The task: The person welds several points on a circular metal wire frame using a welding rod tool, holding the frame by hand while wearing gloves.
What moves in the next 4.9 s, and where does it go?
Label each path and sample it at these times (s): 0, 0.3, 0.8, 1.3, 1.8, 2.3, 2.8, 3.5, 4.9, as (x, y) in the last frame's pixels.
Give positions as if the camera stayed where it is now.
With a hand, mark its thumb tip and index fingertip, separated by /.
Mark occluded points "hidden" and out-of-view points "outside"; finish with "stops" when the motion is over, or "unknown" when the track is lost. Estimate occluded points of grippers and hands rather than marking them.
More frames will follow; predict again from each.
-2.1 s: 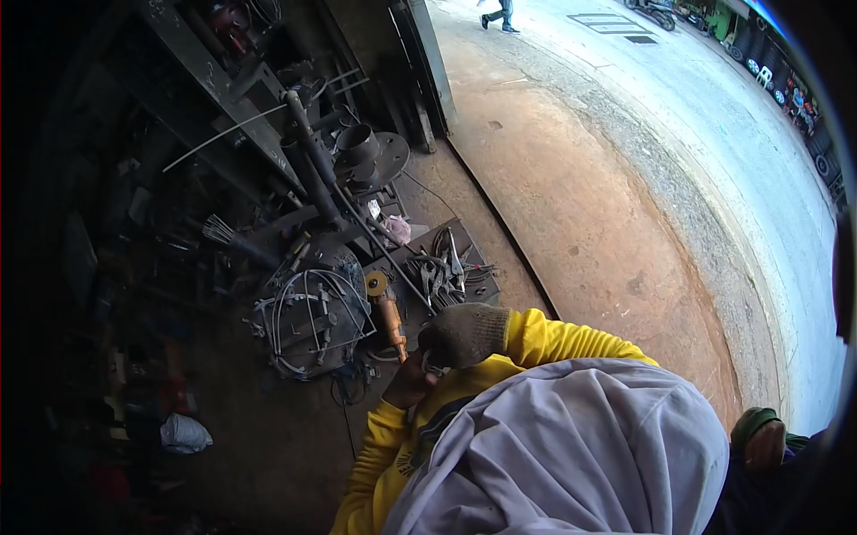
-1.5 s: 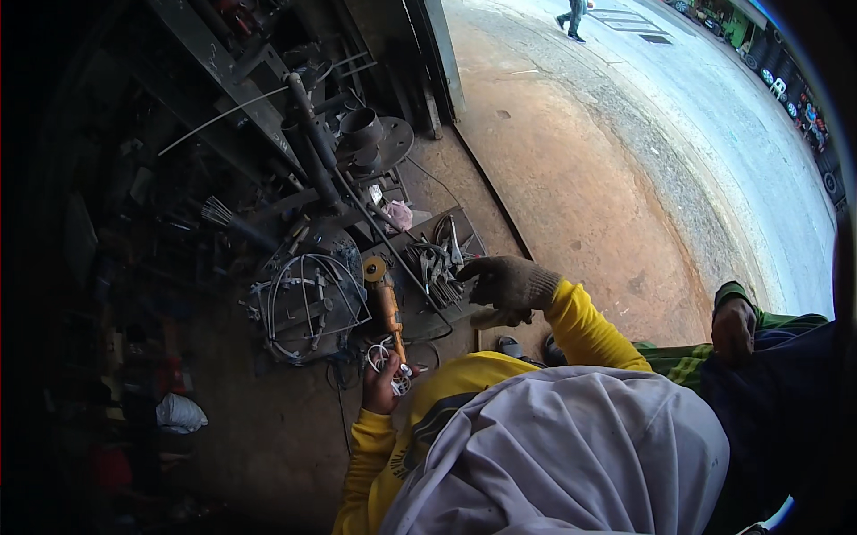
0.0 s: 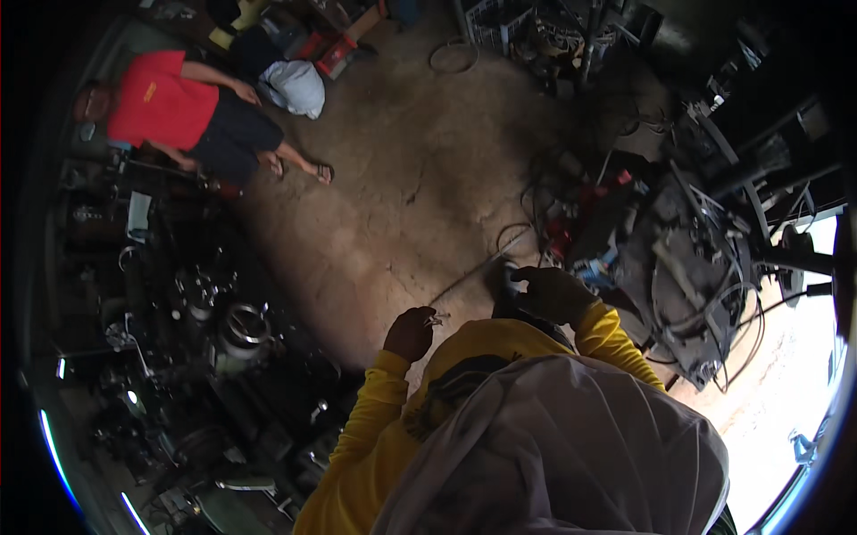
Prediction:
white coiled cable: (435, 318) (423, 209) (360, 60) (321, 58) (286, 70) (264, 79) (250, 64) stops
grey knit work glove: hidden hidden hidden hidden (373, 27) (327, 32) (290, 39) (241, 51) hidden
left hand: (429, 324)/(432, 305) (428, 208)/(430, 205) (362, 54)/(368, 59) (320, 47)/(324, 49) (306, 55)/(313, 60) (265, 75)/(269, 78) (250, 60)/(256, 63) (243, 57)/(245, 58) (248, 54)/(250, 55)
right hand: (523, 299)/(523, 276) (497, 179)/(500, 158) (519, 134)/(522, 137) (479, 67)/(484, 71) (363, 21)/(365, 24) (351, 56)/(356, 56) (285, 39)/(288, 41) (239, 49)/(245, 49) (241, 50)/(248, 50)

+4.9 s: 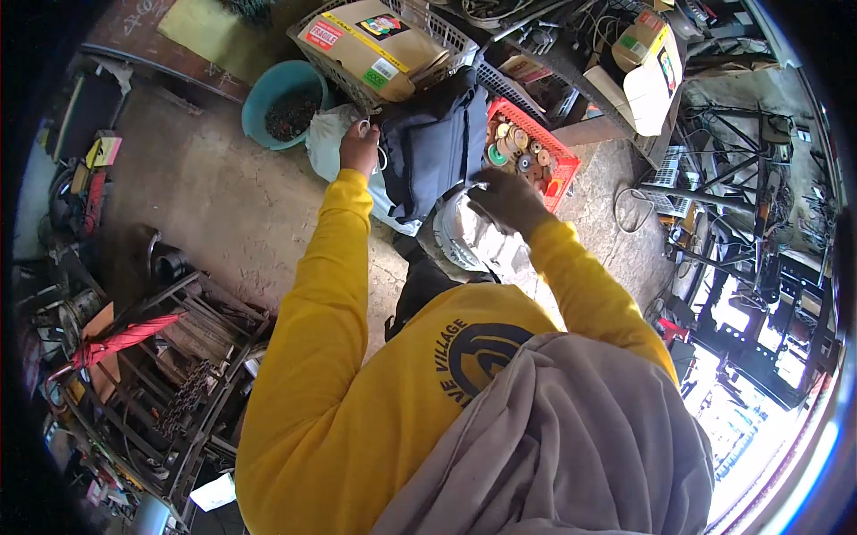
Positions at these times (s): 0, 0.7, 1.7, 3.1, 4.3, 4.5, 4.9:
white coiled cable: (371, 140) (390, 163) hidden hidden hidden hidden hidden
dark navy backpack: (433, 144) (434, 151) (446, 152) (440, 152) (430, 168) (431, 164) (441, 153)
grey knit work glove: hidden hidden (466, 207) hidden hidden hidden (529, 264)
left hand: (376, 125)/(372, 125) (397, 142)/(395, 138) (420, 183)/(416, 181) (403, 182)/(404, 177) (397, 172)/(388, 170) (391, 169)/(380, 171) (383, 168)/(358, 149)
right hand: (468, 193)/(472, 184) (393, 126)/(395, 120) (444, 173)/(453, 163) (440, 184)/(438, 177) (424, 152)/(428, 147) (453, 122)/(459, 118) (552, 228)/(548, 215)

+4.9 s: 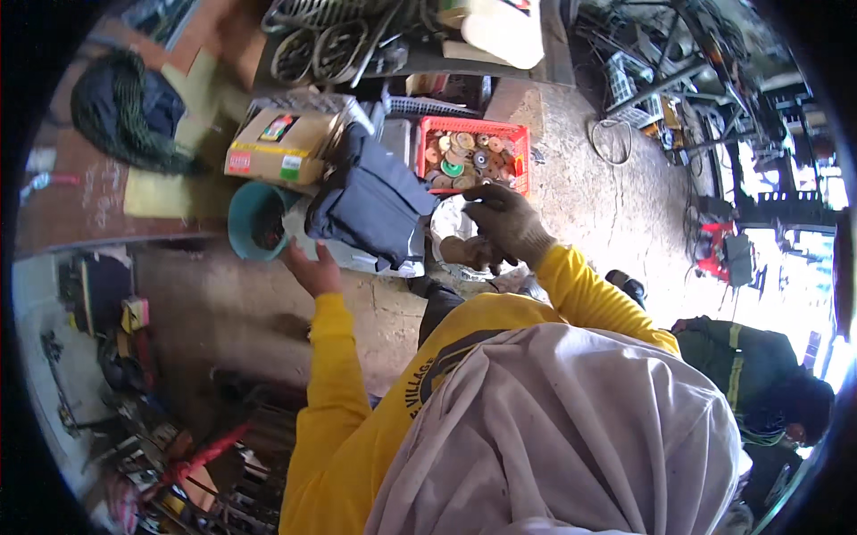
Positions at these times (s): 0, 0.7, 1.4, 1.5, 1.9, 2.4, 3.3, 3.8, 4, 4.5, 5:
grey knit work glove: (471, 251) (672, 261) (710, 232) (713, 232) (724, 268) (741, 325) (762, 347) (776, 342) (777, 336) (789, 320) (793, 310)
left hand: (328, 239)/(303, 235) (662, 250)/(662, 230) (717, 218)/(713, 222) (722, 220)/(718, 224) (730, 250)/(728, 254) (746, 327)/(739, 328) (760, 345)/(758, 347) (774, 340)/(773, 344) (771, 334)/(773, 335) (788, 319)/(787, 319) (795, 311)/(794, 307)
right hand: (468, 207)/(465, 197) (706, 243)/(690, 233) (704, 251)/(712, 245) (707, 246)/(711, 239) (731, 285)/(729, 288) (738, 330)/(736, 327) (766, 350)/(765, 350) (778, 342)/(777, 342) (781, 336)/(781, 336) (786, 323)/(786, 322) (789, 317)/(789, 315)

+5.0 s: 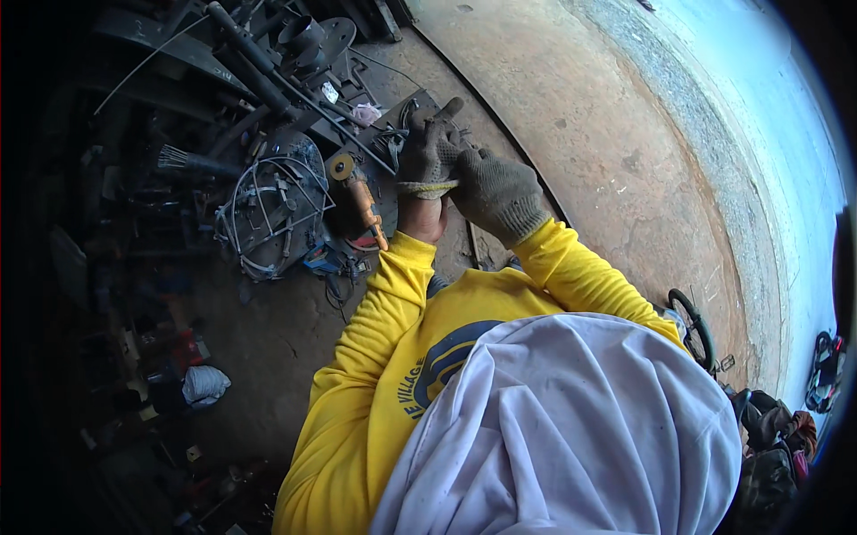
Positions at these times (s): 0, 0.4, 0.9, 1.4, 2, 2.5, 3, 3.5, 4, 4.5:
grey knit work glove: (431, 150) (426, 153) (427, 179) hidden hidden hidden hidden hidden hidden hidden
domed circular wire frame: (280, 205) (280, 205) (280, 205) (280, 205) (280, 205) (280, 205) (283, 199) (286, 209) (309, 235) (308, 243)
left hand: (430, 138)/(448, 119) (426, 121)/(456, 125) (445, 154)/(451, 148) (468, 212)/(461, 201) (484, 212)/(478, 202) (432, 229)/(427, 216) (288, 185)/(238, 179) (278, 231)/(220, 219) (294, 255)/(239, 248) (290, 265)/(242, 256)
right hand: (450, 185)/(458, 169) (441, 229)/(449, 220) (434, 226)/(445, 212) (436, 222)/(437, 206) (431, 234)/(435, 216) (384, 246)/(384, 233) (372, 162)/(374, 160) (405, 164)/(406, 161) (370, 178)/(366, 167) (316, 198)/(313, 200)

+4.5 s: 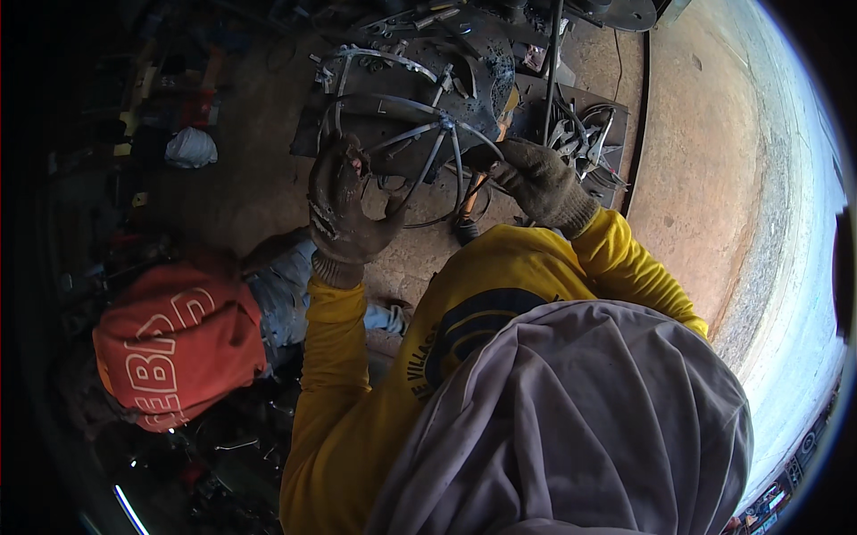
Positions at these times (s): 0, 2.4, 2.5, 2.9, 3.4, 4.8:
domed circular wire frame: (418, 156) (434, 215) (431, 215) (450, 207) (443, 206) (441, 223)
metal chipping hammer: hidden (473, 194) (467, 196) (477, 176) (515, 154) (455, 185)
left hand: (396, 194)/(353, 156) (431, 226)/(420, 213) (429, 226)/(420, 212) (441, 231)/(379, 193) (434, 232)/(389, 187) (422, 242)/(384, 191)
right hand: (492, 170)/(480, 159) (470, 228)/(454, 222) (466, 232)/(450, 227) (470, 216)/(466, 219) (520, 181)/(517, 169) (476, 209)/(477, 195)

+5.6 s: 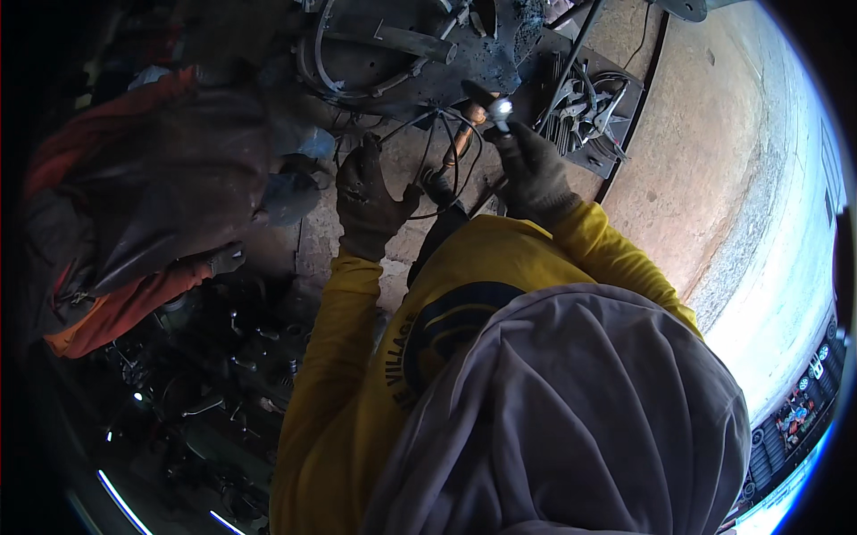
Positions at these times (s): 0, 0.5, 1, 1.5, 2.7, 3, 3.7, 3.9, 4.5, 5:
domed circular wire frame: (428, 158) (418, 157) (420, 148) (422, 150) (423, 152) (422, 153) (413, 148) (408, 147) (427, 151) (414, 165)
metal chipping hammer: (498, 114) (594, 157) (490, 124) (484, 107) (480, 93) (462, 119) hidden hidden hidden hidden
left hand: (417, 185)/(371, 137) (413, 179)/(362, 144) (417, 179)/(372, 139) (428, 178)/(381, 141) (424, 174)/(379, 142) (427, 180)/(379, 141) (416, 182)/(341, 151) (413, 181)/(338, 153) (428, 184)/(371, 153) (446, 185)/(379, 162)
right hand: (486, 151)/(486, 141) (575, 180)/(552, 176) (494, 147)/(485, 138) (504, 135)/(480, 141) (489, 124)/(481, 121) (478, 144)/(477, 124) outside outside (500, 135)/(479, 135) (478, 131)/(468, 134)

